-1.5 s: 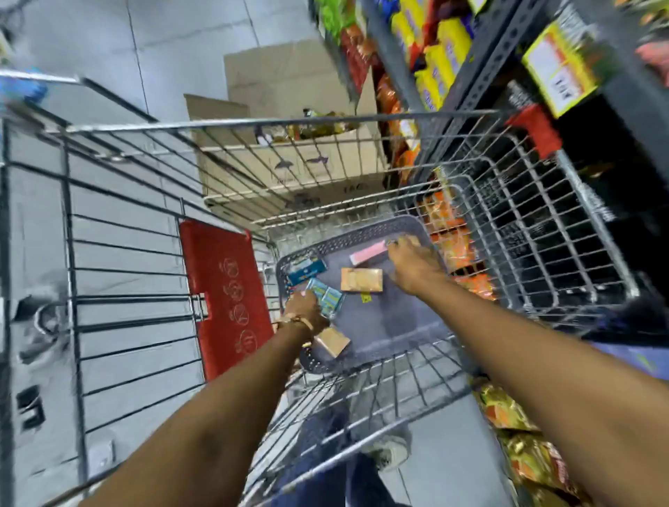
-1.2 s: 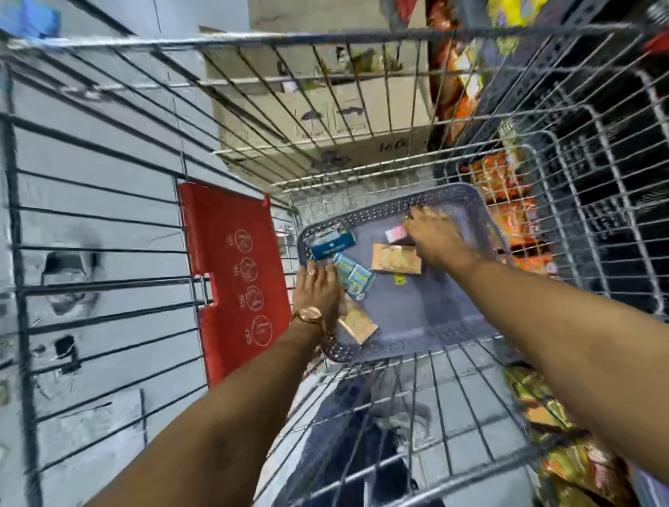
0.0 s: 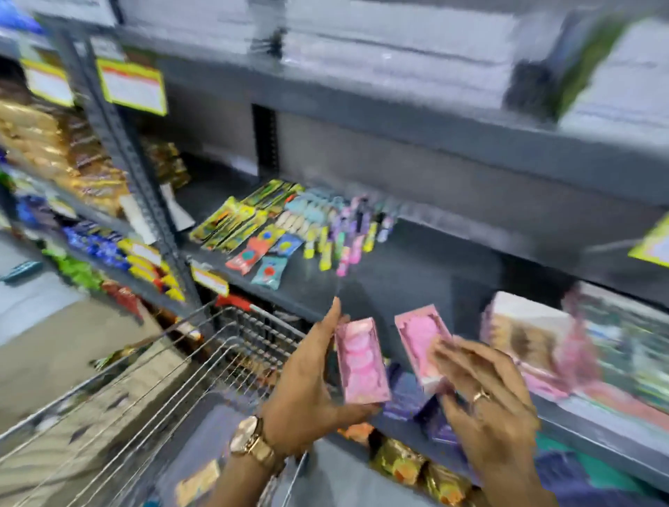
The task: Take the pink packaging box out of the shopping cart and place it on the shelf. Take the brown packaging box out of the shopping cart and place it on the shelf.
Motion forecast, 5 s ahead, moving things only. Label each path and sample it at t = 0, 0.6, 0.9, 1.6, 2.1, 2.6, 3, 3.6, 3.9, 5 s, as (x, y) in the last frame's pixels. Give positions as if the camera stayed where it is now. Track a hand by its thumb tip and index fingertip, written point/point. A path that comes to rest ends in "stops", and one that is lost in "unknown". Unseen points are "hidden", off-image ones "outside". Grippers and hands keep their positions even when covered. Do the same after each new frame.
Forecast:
pink packaging box: (423, 343) (565, 375) (555, 347) (556, 340) (551, 338) hidden hidden hidden hidden hidden
pink packaging box: (362, 361) (505, 338) (511, 338) (512, 339) (512, 332) hidden hidden hidden hidden hidden
brown packaging box: (198, 484) (198, 484) (198, 484) (198, 484) (198, 484) (198, 484) (198, 484) (197, 463) (229, 404) (566, 341)
brown packaging box: outside outside outside outside outside outside outside outside (178, 427) (529, 323)
left hand: (387, 409)/(347, 305) (508, 370)/(524, 297) (517, 369)/(528, 315) (506, 353)/(511, 323) (489, 344)/(510, 305) (182, 495)/(163, 490) outside outside (195, 430)/(176, 432) (524, 340)/(504, 324)
right hand: (455, 368)/(443, 350) (599, 387)/(570, 362) (572, 325)/(545, 320) (565, 399)/(555, 368) (540, 358)/(536, 339) (229, 461)/(225, 450) (211, 490)/(213, 461) (184, 476)/(205, 465) (221, 414)/(231, 405) (571, 345)/(576, 335)

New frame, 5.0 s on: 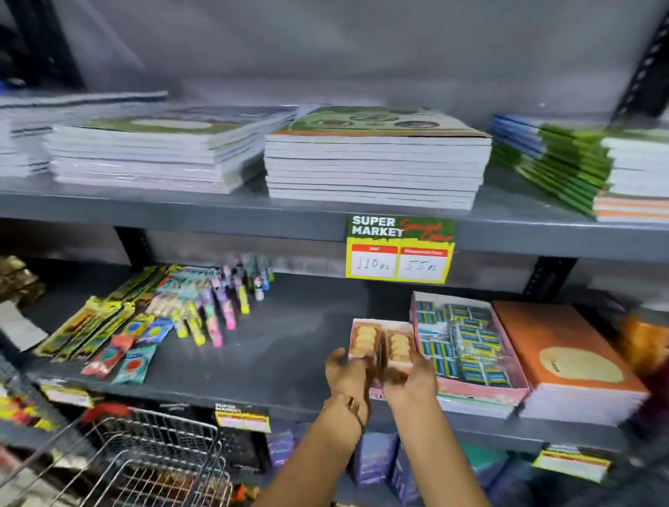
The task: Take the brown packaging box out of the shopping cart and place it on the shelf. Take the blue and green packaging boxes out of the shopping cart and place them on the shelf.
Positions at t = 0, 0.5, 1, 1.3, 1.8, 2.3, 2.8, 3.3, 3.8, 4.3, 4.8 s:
blue and green striped pack: outside outside outside outside outside outside outside (278, 414) (450, 356) (456, 362) (448, 353)
blue labelled pack: outside outside outside outside outside outside (89, 495) (329, 423) (495, 370) (484, 372) (484, 372)
left hand: (368, 358)/(356, 347) (343, 352)/(352, 352) outside outside outside outside outside (270, 408)/(278, 393) (442, 353)/(439, 332) (439, 358)/(446, 356) (453, 372)/(439, 359)
right hand: (401, 351)/(399, 340) (378, 356)/(380, 342) outside outside outside outside (115, 497)/(104, 486) (358, 425)/(343, 399) (505, 402)/(493, 382) (481, 381)/(506, 345) (491, 382)/(496, 361)

